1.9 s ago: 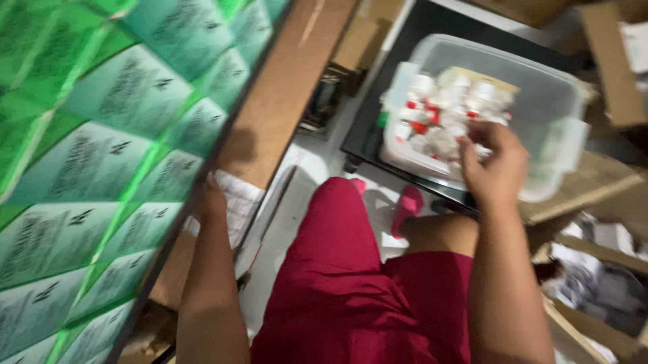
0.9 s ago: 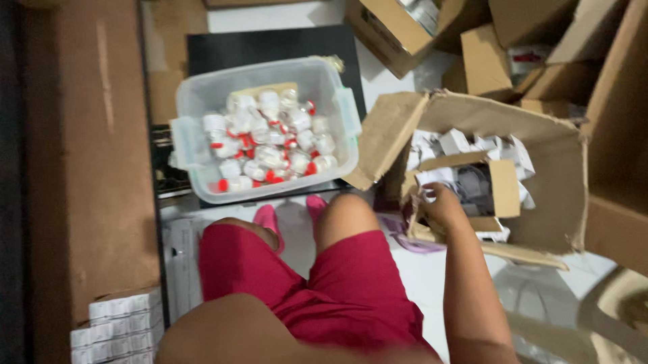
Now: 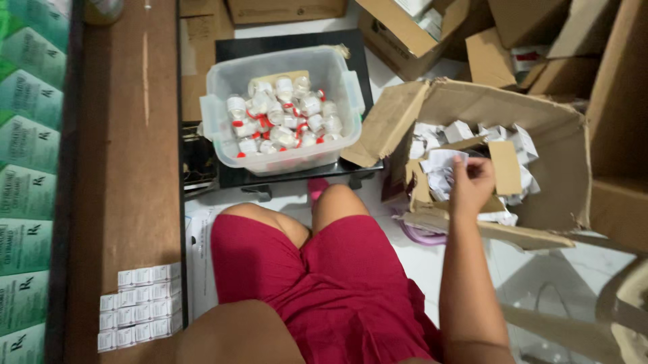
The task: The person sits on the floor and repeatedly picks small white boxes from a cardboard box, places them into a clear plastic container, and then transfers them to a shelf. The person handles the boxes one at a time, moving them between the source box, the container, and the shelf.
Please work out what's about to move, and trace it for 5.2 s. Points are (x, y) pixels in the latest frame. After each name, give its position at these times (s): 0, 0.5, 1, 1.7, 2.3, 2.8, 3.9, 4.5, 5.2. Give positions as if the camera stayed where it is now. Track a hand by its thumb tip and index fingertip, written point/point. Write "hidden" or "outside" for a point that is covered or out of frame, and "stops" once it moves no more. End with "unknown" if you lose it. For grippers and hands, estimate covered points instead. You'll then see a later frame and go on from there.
small white medicine carton: hidden hidden hidden hidden hidden (310, 73) (297, 115) (297, 118) (299, 125)
folded white paper leaflet: (443, 162) (333, 160) (272, 126) (278, 155) (283, 156) hidden hidden hidden hidden
left hand: (363, 230)/(338, 173) (348, 172)/(338, 122) (268, 130)/(263, 118) (268, 153)/(270, 141) (276, 147)/(274, 134) (283, 118)/(262, 96) (302, 135)/(295, 107) (298, 130)/(289, 101) (300, 129)/(298, 99)
right hand: (458, 158)/(465, 164) (350, 162)/(359, 159) (311, 110)/(314, 96) (465, 118)/(473, 115) (481, 124)/(483, 119) (310, 98)/(324, 67) (310, 104)/(309, 106) (310, 105)/(307, 100) (310, 108)/(311, 106)

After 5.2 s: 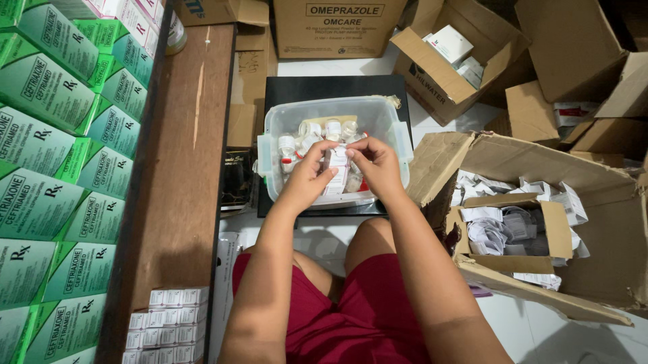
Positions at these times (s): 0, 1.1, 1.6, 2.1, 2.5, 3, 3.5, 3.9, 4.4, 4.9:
small white medicine carton: (336, 168) (324, 155) (336, 163) (334, 162) (334, 150) (323, 147) (297, 130) (303, 133) (323, 152) (322, 166)
folded white paper leaflet: hidden hidden hidden hidden hidden hidden hidden hidden (358, 137) (346, 149)
left hand: (337, 172)/(338, 145) (309, 139)/(305, 130) (340, 183)/(333, 147) (345, 180)/(325, 143) (334, 159)/(325, 142) (308, 144)/(313, 132) (287, 140)/(279, 124) (297, 141)/(286, 126) (316, 153)/(311, 143) (335, 169)/(330, 138)
right hand: (348, 153)/(348, 150) (336, 178)/(331, 139) (335, 169)/(340, 151) (345, 162)/(352, 148) (347, 157)/(346, 141) (330, 170)/(341, 135) (314, 195)/(309, 186) (338, 194)/(337, 184) (364, 142)/(370, 136) (349, 148)/(350, 144)

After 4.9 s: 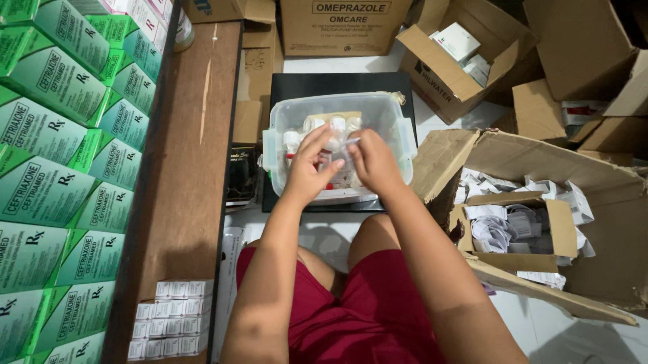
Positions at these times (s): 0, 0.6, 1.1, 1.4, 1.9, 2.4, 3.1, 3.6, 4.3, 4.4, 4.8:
small white medicine carton: (326, 162) hidden hidden hidden (346, 157) (347, 155) (329, 152) (329, 158) (327, 151) stops
folded white paper leaflet: (350, 145) (341, 146) (334, 149) (330, 149) (360, 134) (371, 133) (337, 149) (336, 153) hidden hidden hidden
glass vial with red cap: (333, 145) (345, 157) (340, 148) (336, 145) (369, 134) (378, 133) (339, 149) (342, 148) (342, 156) stops
left hand: (339, 164)/(335, 134) (339, 175)/(326, 135) (337, 166)/(330, 145) (339, 159)/(329, 143) (351, 166)/(345, 133) (346, 169)/(346, 143) (327, 168)/(320, 140) (334, 173)/(330, 143) (329, 170)/(321, 132) (328, 170)/(322, 134) (329, 171)/(330, 140)
right hand: (353, 144)/(354, 139) (350, 145)/(356, 138) (351, 153)/(353, 132) (346, 159)/(352, 137) (358, 143)/(376, 126) (368, 145)/(383, 121) (333, 165)/(333, 141) (336, 159)/(334, 141) (334, 164)/(332, 148) (333, 163)/(334, 148) (341, 160)/(337, 148)

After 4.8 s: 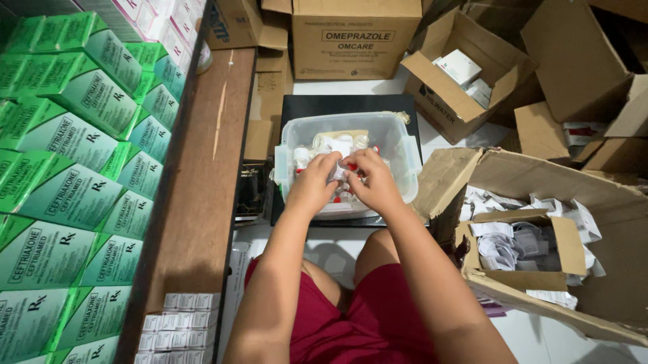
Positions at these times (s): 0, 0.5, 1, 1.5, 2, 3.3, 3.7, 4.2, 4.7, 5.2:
right hand: (348, 175)/(345, 164) (342, 178)/(345, 168) (346, 173)/(351, 167) (347, 178)/(352, 163) (348, 175)/(350, 165) (343, 184)/(351, 182) (344, 176)/(348, 158) (350, 174)/(351, 167) (347, 180)/(351, 170) (345, 184)/(347, 172)

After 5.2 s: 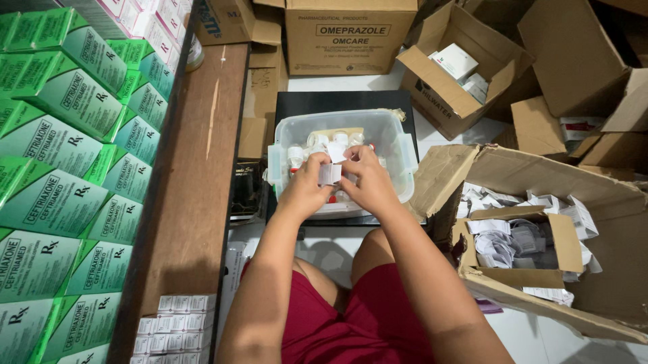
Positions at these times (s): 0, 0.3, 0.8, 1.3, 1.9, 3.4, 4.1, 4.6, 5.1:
small white medicine carton: (330, 172) (338, 171) (338, 174) (336, 172) (337, 172) (249, 228) hidden hidden (149, 309)
left hand: (333, 186)/(324, 159) (336, 182)/(331, 157) (341, 185)/(326, 153) (341, 186)/(333, 154) (341, 187)/(337, 155) (247, 231)/(227, 230) (139, 296)/(111, 300) (165, 276)/(144, 275) (322, 164)/(331, 141)
right hand: (340, 181)/(342, 170) (354, 159)/(352, 153) (348, 170)/(353, 157) (348, 168)/(346, 164) (345, 166)/(346, 163) (348, 174)/(341, 167) (349, 160)/(344, 160) (350, 166)/(347, 162) (355, 171)/(348, 163)

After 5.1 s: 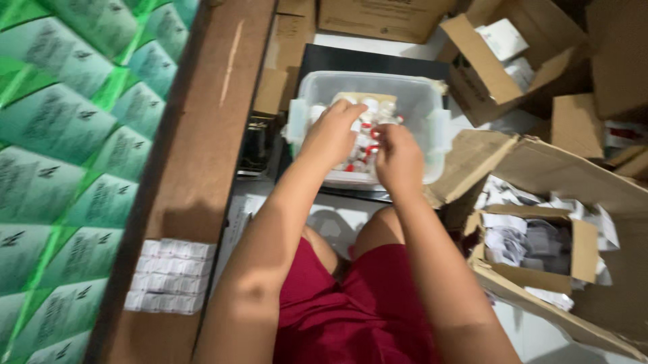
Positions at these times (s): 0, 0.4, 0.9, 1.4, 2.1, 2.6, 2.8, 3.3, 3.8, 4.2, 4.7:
glass vial with red cap: hidden hidden (364, 126) (362, 106) (354, 156) (351, 125) (347, 125) (364, 130) (386, 131) (375, 121) (367, 137)
folded white paper leaflet: hidden hidden (490, 222) (558, 209) (407, 129) (408, 126) (407, 128) (412, 121) (382, 132) (371, 125) (369, 156)
left hand: (348, 128)/(364, 104) (340, 122)/(346, 104) (379, 136)/(364, 110) (368, 116)/(359, 91) (351, 168)/(358, 149) (351, 121)/(348, 115) (346, 127)/(350, 116) (365, 145)/(369, 121) (374, 148)/(378, 122) (363, 137)/(366, 109) (362, 150)/(373, 145)
right hand: (383, 141)/(377, 131) (377, 147)/(370, 138) (494, 230)/(496, 213) (554, 211)/(562, 208) (406, 133)/(414, 137) (407, 130)/(414, 140) (406, 133)/(411, 134) (411, 124)/(421, 115) (398, 129)/(391, 119) (394, 133)/(409, 107) (492, 184)/(502, 168)

